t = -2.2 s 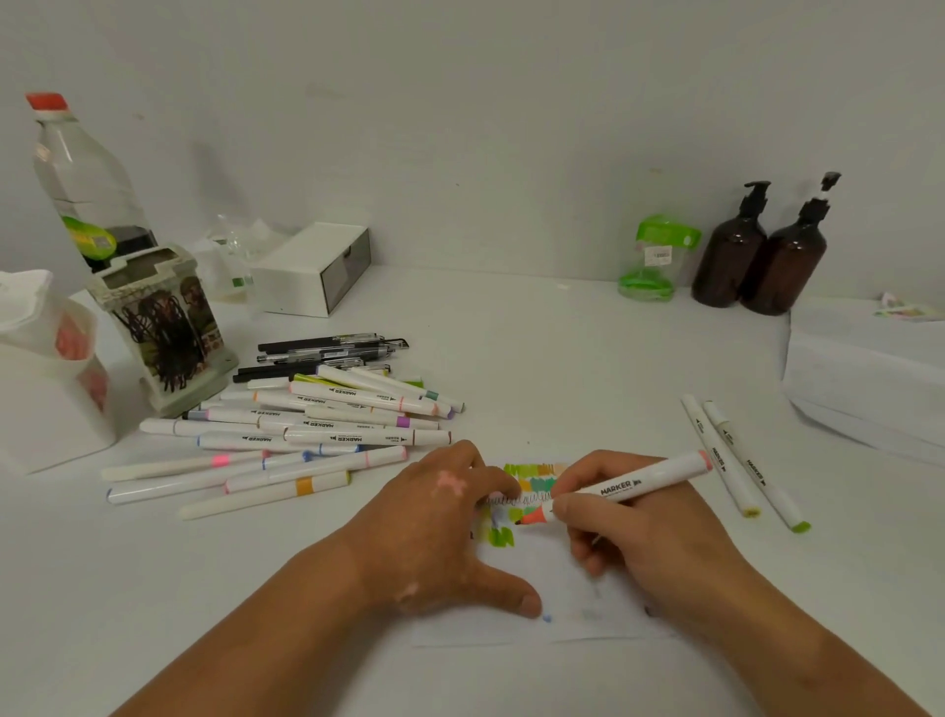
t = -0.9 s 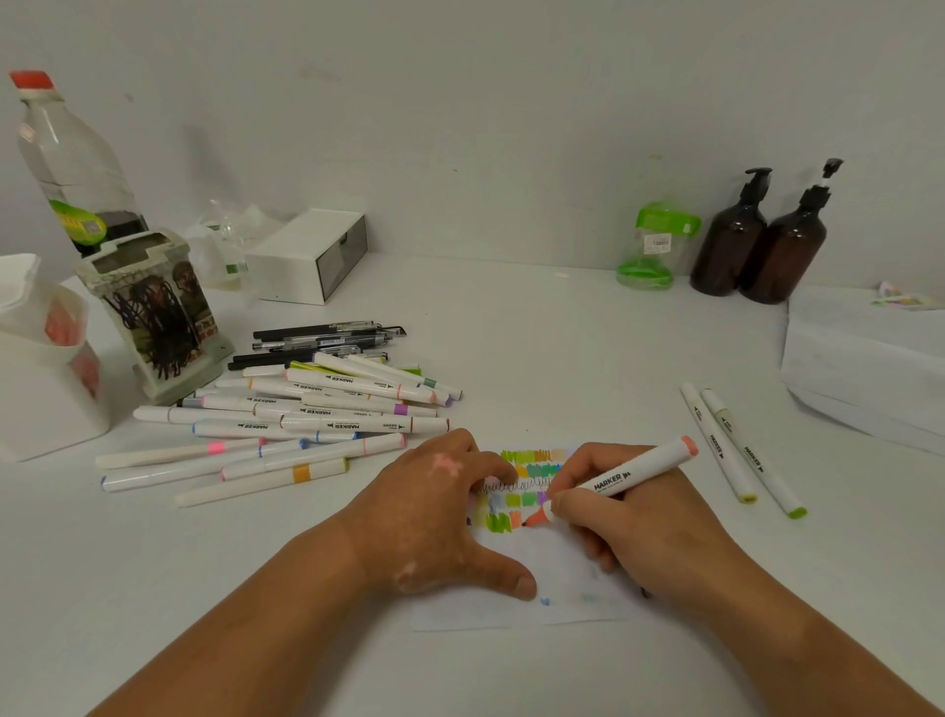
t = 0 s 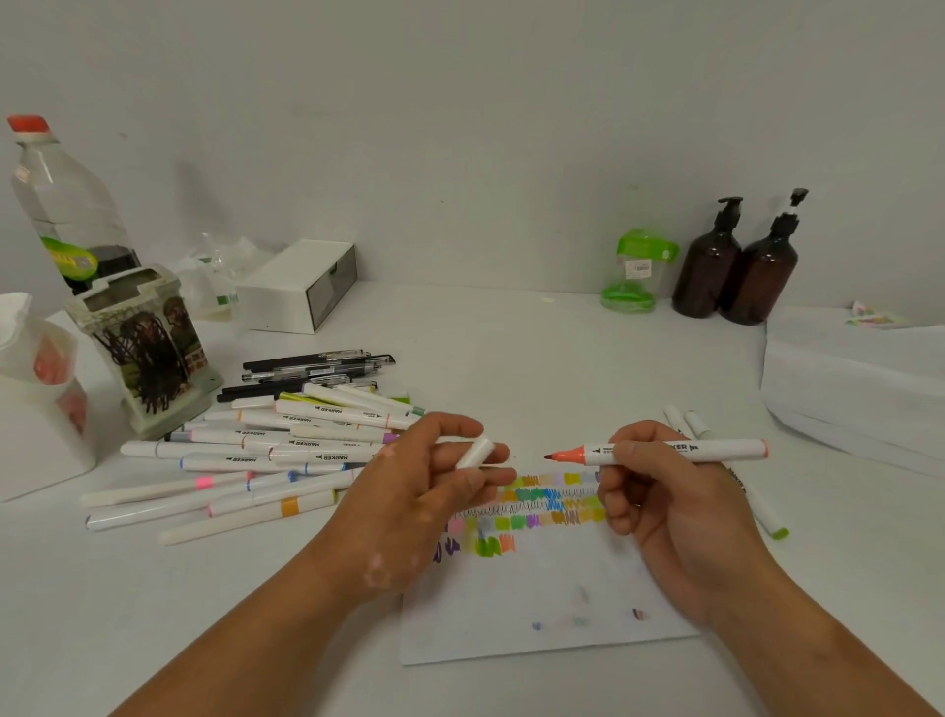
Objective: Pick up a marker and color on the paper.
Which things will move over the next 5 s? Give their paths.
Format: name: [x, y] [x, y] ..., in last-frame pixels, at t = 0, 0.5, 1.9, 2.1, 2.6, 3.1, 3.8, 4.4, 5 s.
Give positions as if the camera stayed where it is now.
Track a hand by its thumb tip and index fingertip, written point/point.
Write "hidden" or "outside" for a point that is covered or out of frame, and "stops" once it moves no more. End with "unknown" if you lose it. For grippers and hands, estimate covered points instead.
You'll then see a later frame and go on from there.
white marker with coral ends: [661, 451] [607, 468] [758, 444] [751, 457] [757, 473] stops
white marker with orange band: [248, 517] [248, 517] [248, 517] [248, 517] [281, 515] [312, 512] [526, 451] [567, 480] [567, 500]
left hand: [474, 471]/[487, 438] [501, 490]/[525, 463] [493, 490]/[500, 465] [487, 492]/[495, 468] [352, 434]/[358, 429] [319, 497]/[331, 487] [480, 448]/[482, 437] [543, 509]/[536, 485] [530, 608]/[512, 487]
right hand: [603, 458]/[611, 461] [579, 479]/[573, 475] [765, 457]/[761, 469] [768, 477]/[763, 494] [568, 516]/[564, 513] [531, 565]/[533, 565] [549, 464]/[553, 444] [539, 483]/[541, 487] [518, 520]/[515, 520]

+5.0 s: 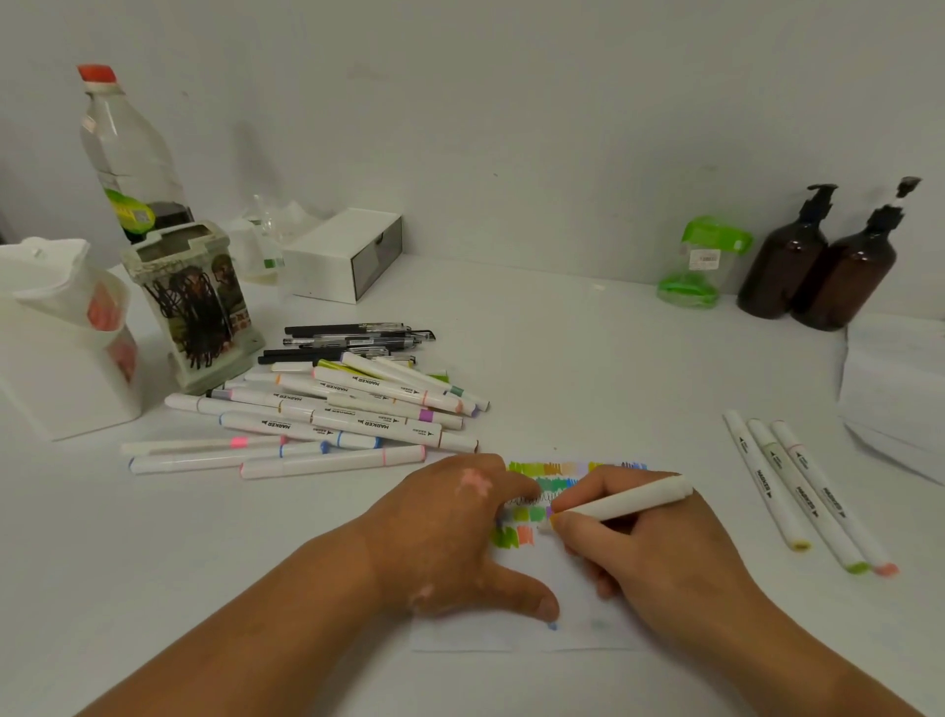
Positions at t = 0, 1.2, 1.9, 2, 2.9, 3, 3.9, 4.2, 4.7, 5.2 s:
white marker with orange band: [620, 504] [616, 507] [695, 457] [698, 456] [646, 467] [652, 462] [747, 489] [748, 488] [752, 487] [758, 485]
white marker with pink ends: [334, 461] [334, 461] [334, 461] [334, 461] [334, 461] [334, 461] [334, 461] [334, 461] [407, 461] [485, 427]
left hand: [565, 614]/[552, 482] [570, 614]/[548, 479] [487, 445]/[514, 422] [508, 453]/[523, 415] [551, 485]/[560, 477] [554, 477]/[565, 471] [535, 475]/[540, 470] [463, 450]/[468, 446] [415, 457]/[425, 437] [435, 380]/[448, 358]
right hand: [559, 518]/[556, 518] [566, 524]/[558, 521] [626, 464]/[623, 463] [642, 465]/[625, 460] [627, 484]/[607, 471] [639, 470]/[614, 467] [721, 474]/[746, 497] [673, 466]/[698, 483] [642, 487]/[662, 502] [590, 498]/[591, 490]

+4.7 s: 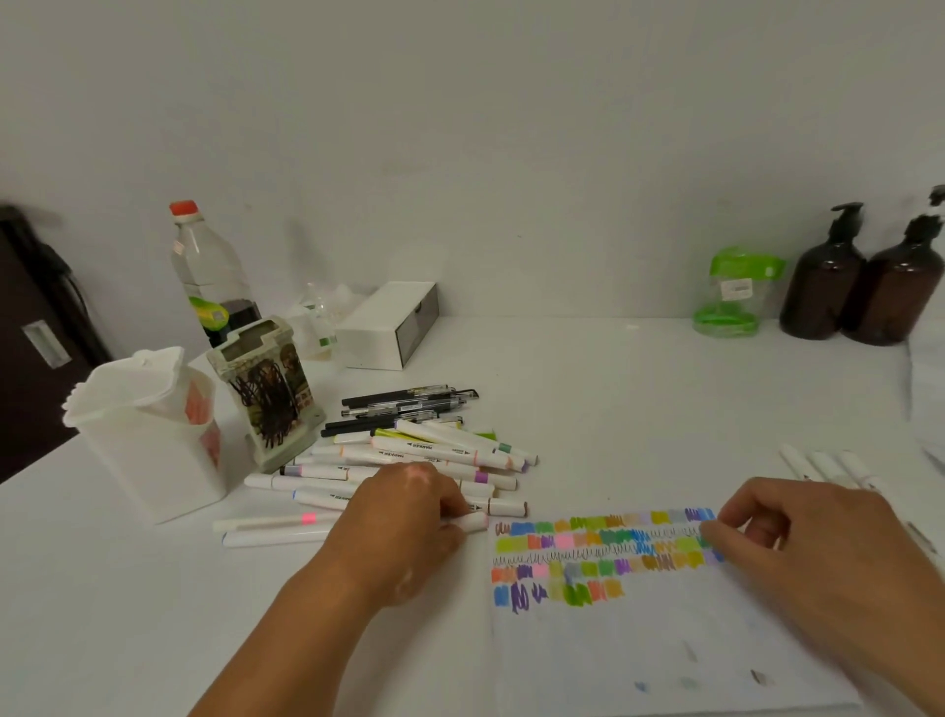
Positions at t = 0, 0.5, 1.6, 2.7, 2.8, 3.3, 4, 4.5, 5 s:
white marker with pink ends: [465, 523] [536, 489] [685, 548] [722, 558] [719, 553] [725, 553] [732, 553] [731, 564] [738, 561]
left hand: [471, 517]/[478, 497] [484, 444]/[493, 422] [632, 553]/[636, 554] [652, 674]/[619, 534] [653, 670]/[619, 533] [655, 672]/[619, 532] [652, 673]/[619, 535] [650, 678]/[621, 539] [650, 680]/[620, 540]
right hand: [702, 535]/[725, 550] [647, 552]/[647, 543] [644, 579]/[631, 545] [643, 577]/[647, 578] [647, 568]/[649, 571] [652, 571]/[656, 576] [658, 575]/[665, 582] [649, 569]/[653, 575] [656, 575]/[661, 580]

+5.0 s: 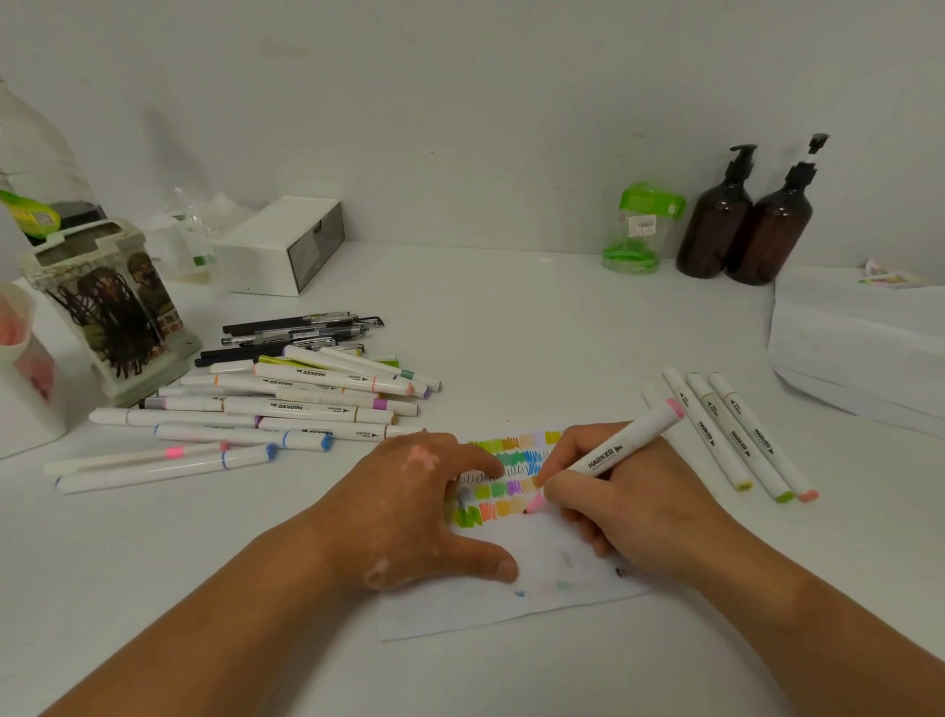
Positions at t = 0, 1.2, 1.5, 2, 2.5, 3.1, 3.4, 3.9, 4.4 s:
white marker with pink ends: [608, 455] [650, 399] [604, 420] [587, 423] [524, 431] [674, 431] stops
white marker with periwinkle blue ends: [168, 469] [168, 469] [168, 469] [168, 469] [168, 469] [168, 469] [168, 469] [180, 469] [343, 447]
left hand: [530, 577]/[515, 457] [486, 443]/[495, 424] [507, 456]/[520, 439] [500, 459]/[510, 437] [461, 436]/[476, 411] [470, 445]/[478, 427] [418, 415]/[430, 409] [187, 476]/[203, 453] [340, 424]/[350, 390]
right hand: [544, 486]/[548, 489] [597, 417]/[594, 423] [569, 438]/[562, 437] [551, 434]/[545, 434] [556, 446]/[559, 443] [664, 431]/[686, 444] [649, 425]/[677, 434] [527, 574]/[541, 548] [523, 530]/[536, 532]

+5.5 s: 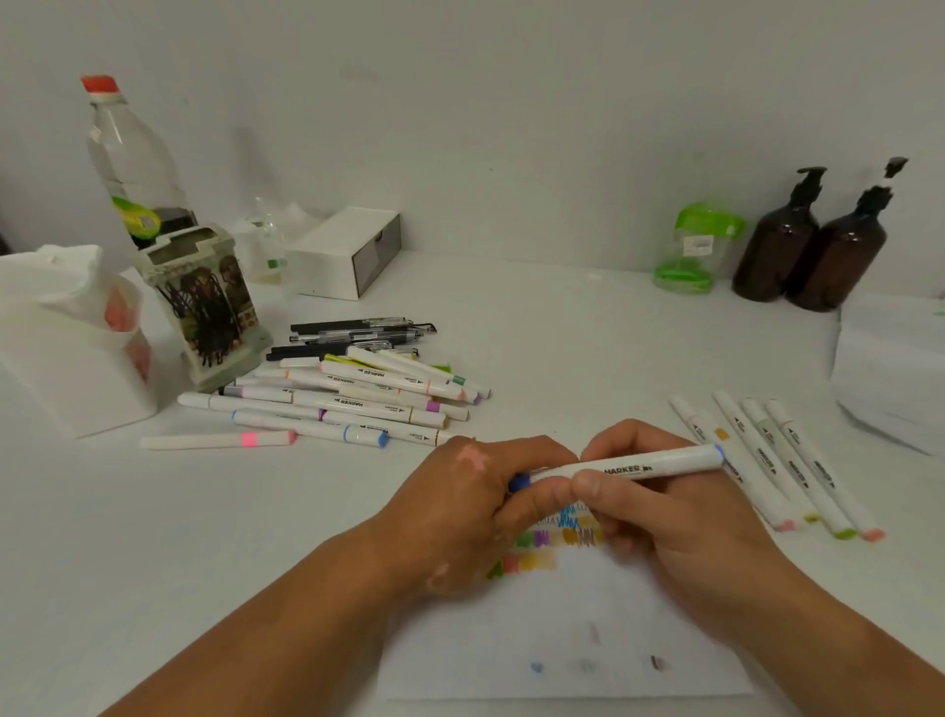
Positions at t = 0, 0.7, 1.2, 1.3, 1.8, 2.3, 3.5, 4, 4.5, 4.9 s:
white marker with periwinkle blue ends: [620, 467] [640, 490] [640, 493] [640, 492] [645, 489] [693, 443] [646, 447] [664, 495] [731, 470] [733, 463]
left hand: [579, 481]/[588, 462] [568, 589]/[548, 469] [566, 586]/[547, 467] [567, 588]/[548, 468] [566, 588]/[546, 470] [487, 446]/[520, 417] [533, 451]/[557, 428] [524, 462]/[539, 415] [521, 467]/[529, 460] [380, 422]/[399, 409]
right hand: [579, 491]/[588, 484] [567, 508]/[568, 506] [573, 513]/[573, 516] [572, 511]/[573, 512] [576, 506]/[580, 510] [615, 456]/[621, 449] [679, 431]/[617, 428] [633, 483]/[641, 479] [709, 442]/[726, 444] [647, 455]/[668, 469]

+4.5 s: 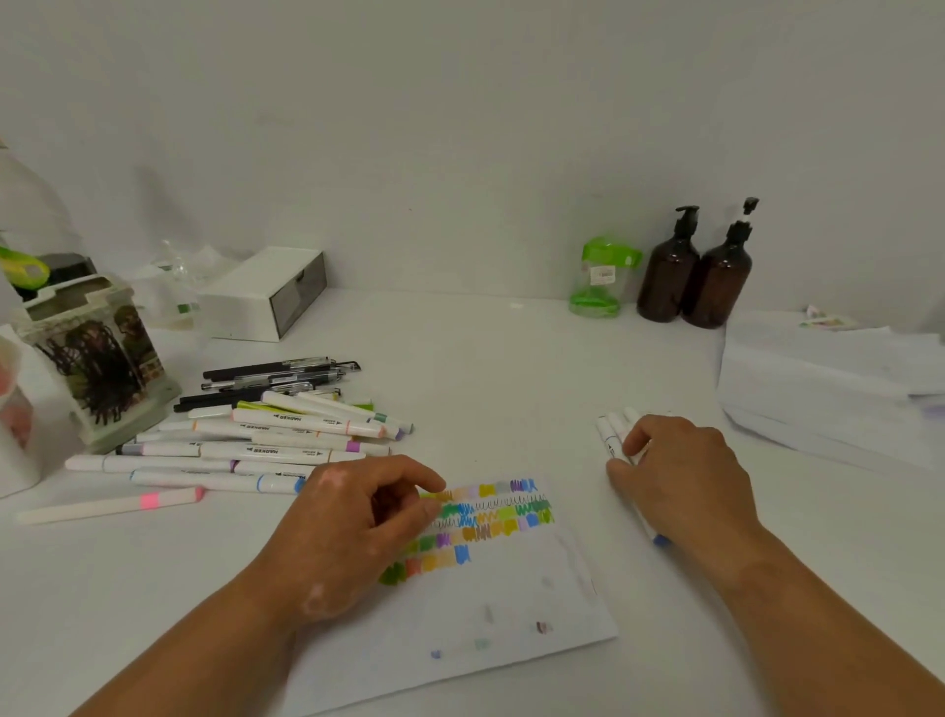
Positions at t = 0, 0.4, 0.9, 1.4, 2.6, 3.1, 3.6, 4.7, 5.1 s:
white marker with periwinkle blue ends: [629, 482] [624, 476] [615, 465] stops
white marker with sky blue ends: [219, 480] [219, 480] [329, 465] [456, 460] [520, 488] [585, 528] [574, 537] [609, 519] [582, 453]
left hand: [435, 500]/[443, 492] [293, 468]/[314, 453] [337, 464]/[354, 446] [418, 437]/[433, 406] [483, 523]/[482, 493] [484, 624]/[473, 507] [481, 615]/[472, 510] [476, 618]/[472, 513] [383, 460]/[394, 444]
right hand: [614, 457]/[628, 457] [558, 475]/[575, 487] [493, 561]/[507, 567] [478, 509]/[484, 464] [476, 497]/[494, 495] [525, 543]/[522, 544] [514, 553]/[507, 550] [541, 528]/[541, 536] [517, 473]/[526, 479]

